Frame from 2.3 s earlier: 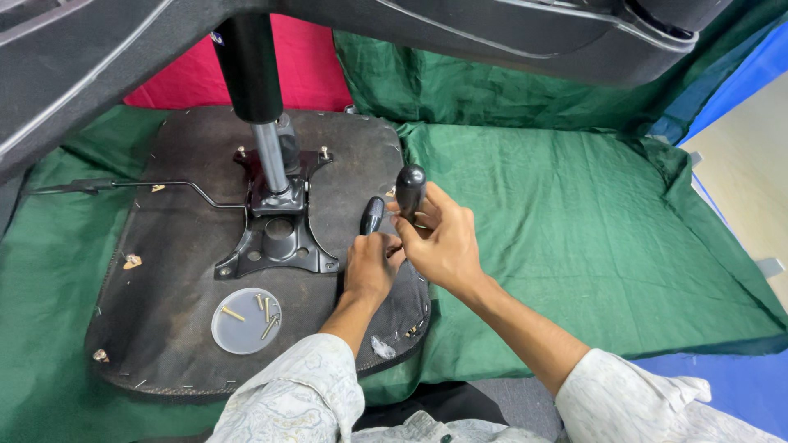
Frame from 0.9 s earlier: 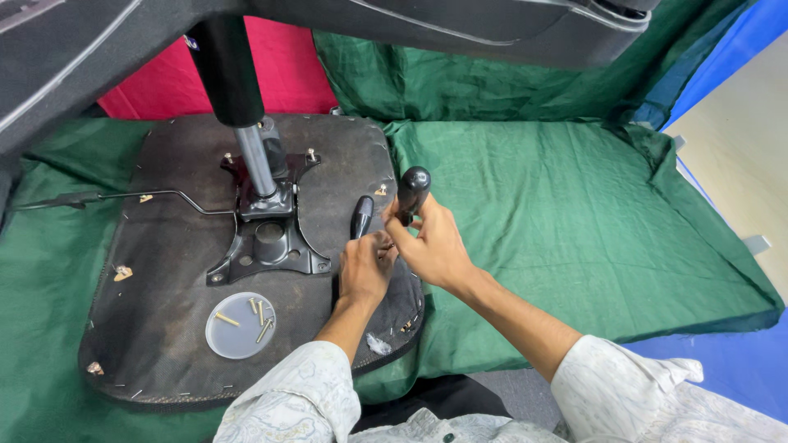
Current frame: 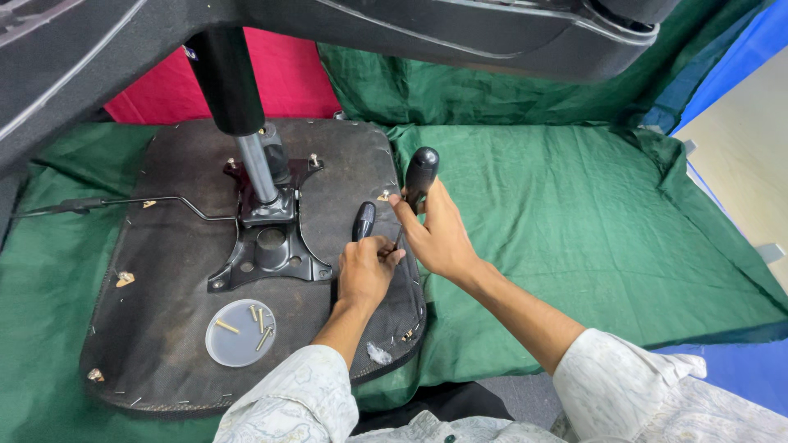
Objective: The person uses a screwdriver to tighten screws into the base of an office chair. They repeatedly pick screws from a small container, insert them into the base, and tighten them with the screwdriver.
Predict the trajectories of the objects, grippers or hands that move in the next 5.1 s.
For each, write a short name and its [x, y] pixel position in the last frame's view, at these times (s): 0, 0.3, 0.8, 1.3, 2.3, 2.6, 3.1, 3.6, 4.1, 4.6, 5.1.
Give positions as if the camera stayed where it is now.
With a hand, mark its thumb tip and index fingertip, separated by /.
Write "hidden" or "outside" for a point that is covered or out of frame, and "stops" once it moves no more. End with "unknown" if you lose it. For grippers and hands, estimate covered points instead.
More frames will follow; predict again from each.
black-handled flathead screwdriver: [417, 185] [413, 181] [404, 183] [398, 188] [411, 210] [408, 205] [409, 196] [400, 185] [393, 204] [429, 191] [454, 174]
right hand: [395, 199]/[407, 190] [390, 198]/[405, 185] [390, 205]/[405, 175] [385, 209]/[397, 194] [393, 228]/[394, 213] [398, 228]/[398, 207] [397, 218]/[407, 198] [392, 214]/[398, 203] [387, 221]/[393, 200] [404, 210]/[411, 202] [425, 191]/[433, 176]

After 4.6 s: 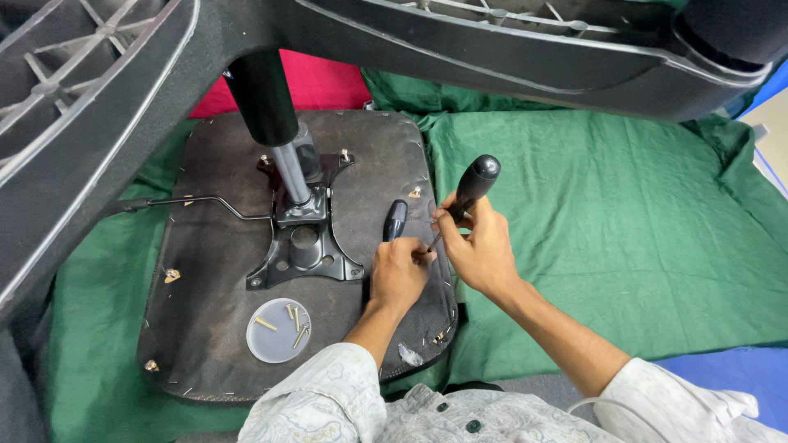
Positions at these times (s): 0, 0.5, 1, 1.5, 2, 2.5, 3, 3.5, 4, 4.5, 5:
black-handled flathead screwdriver: [468, 193] [496, 174] [485, 184] [468, 188] [475, 197] [502, 177] [463, 245] [457, 247] stops
right hand: [441, 213]/[448, 204] [464, 192]/[472, 176] [454, 205]/[461, 188] [440, 217]/[450, 190] [445, 219]/[458, 203] [477, 192]/[479, 185] [443, 248]/[436, 257] stops

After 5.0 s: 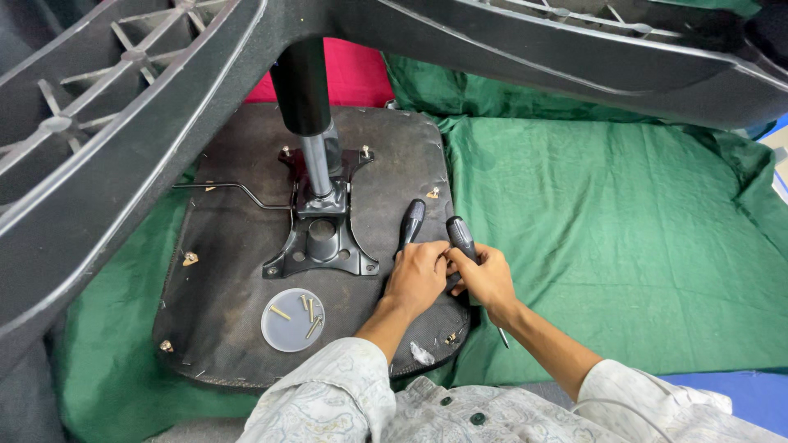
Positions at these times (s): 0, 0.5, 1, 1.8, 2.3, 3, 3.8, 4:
black-handled flathead screwdriver: [467, 250] [470, 251] [468, 251] [505, 201] [494, 205] [479, 200] [491, 191] [489, 197]
right hand: [451, 251]/[446, 260] [455, 250]/[450, 259] [454, 254]/[449, 262] [480, 199]/[492, 196] [462, 206]/[485, 209] [450, 210]/[472, 210] [468, 203]/[480, 187] [455, 207]/[474, 221]

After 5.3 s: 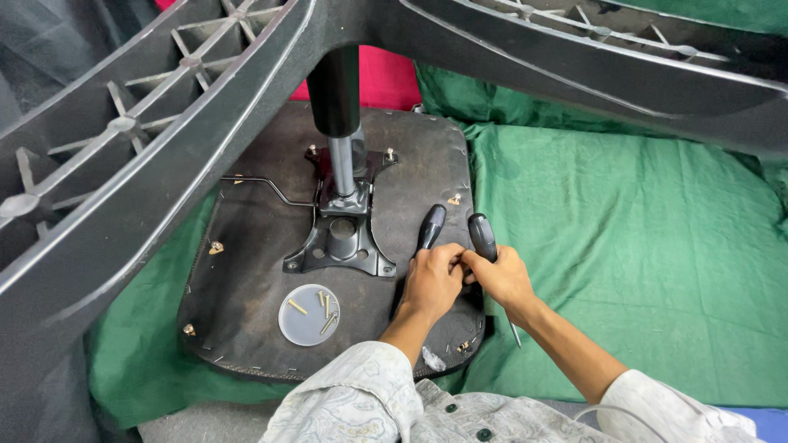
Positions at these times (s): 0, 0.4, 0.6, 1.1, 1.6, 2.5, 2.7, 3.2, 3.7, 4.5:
black-handled flathead screwdriver: [488, 250] [489, 250] [497, 248] [496, 263] [486, 265] [486, 263] [486, 258] [436, 258] [373, 277] [513, 203]
brass screw: hidden hidden hidden hidden hidden hidden [440, 281] [385, 289] [328, 314] [314, 311]
left hand: [460, 261]/[464, 253] [458, 259]/[459, 253] [470, 259]/[461, 257] [468, 267]/[467, 263] [456, 268]/[451, 266] [459, 272]/[445, 280] [434, 279]/[430, 271] [376, 291]/[384, 290] [316, 322]/[322, 316] [436, 245]/[433, 245]
right hand: [467, 254]/[466, 267] [467, 253]/[471, 264] [482, 254]/[485, 259] [468, 278]/[471, 267] [455, 287]/[471, 279] [454, 289]/[474, 282] [450, 283]/[474, 272] [399, 279]/[425, 267] [345, 299]/[361, 293] [513, 173]/[504, 192]

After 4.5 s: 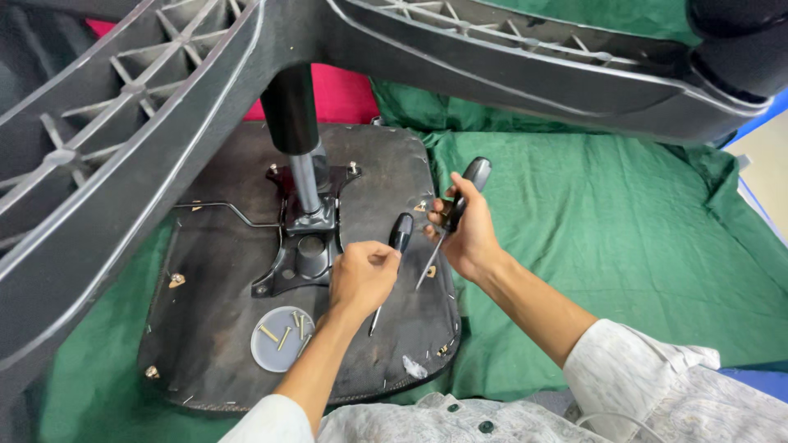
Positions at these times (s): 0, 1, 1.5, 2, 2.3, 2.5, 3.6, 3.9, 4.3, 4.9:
black-handled flathead screwdriver: [461, 203] [413, 139] [402, 133] [403, 215] [377, 207] [375, 202] [372, 223] stops
left hand: [395, 253]/[394, 253] [378, 185]/[357, 155] [385, 169]/[365, 153] [374, 167]/[363, 147] [365, 168]/[360, 158] [362, 166]/[358, 160] [357, 162]/[353, 160] [359, 169]/[353, 167] [364, 163]/[357, 154] [365, 164]/[360, 157]
right hand: [455, 174]/[450, 193] [391, 134]/[403, 135] [382, 135]/[394, 126] [415, 216]/[388, 196] [390, 225]/[368, 215] [384, 211]/[371, 200] [365, 175]/[359, 163] [365, 174]/[358, 160] [370, 175]/[361, 163] [369, 172]/[366, 163]

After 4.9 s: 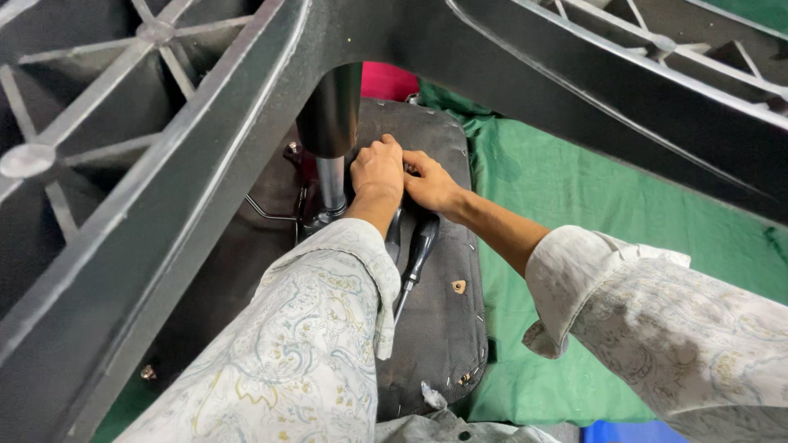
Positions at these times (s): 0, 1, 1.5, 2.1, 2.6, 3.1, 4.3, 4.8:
right hand: [394, 173]/[389, 159] [388, 168]/[390, 157] [390, 172]/[385, 162] [405, 173]/[413, 157] [401, 206]/[416, 182] [401, 161]/[397, 156] [387, 161]/[382, 155] [387, 163]/[380, 157]

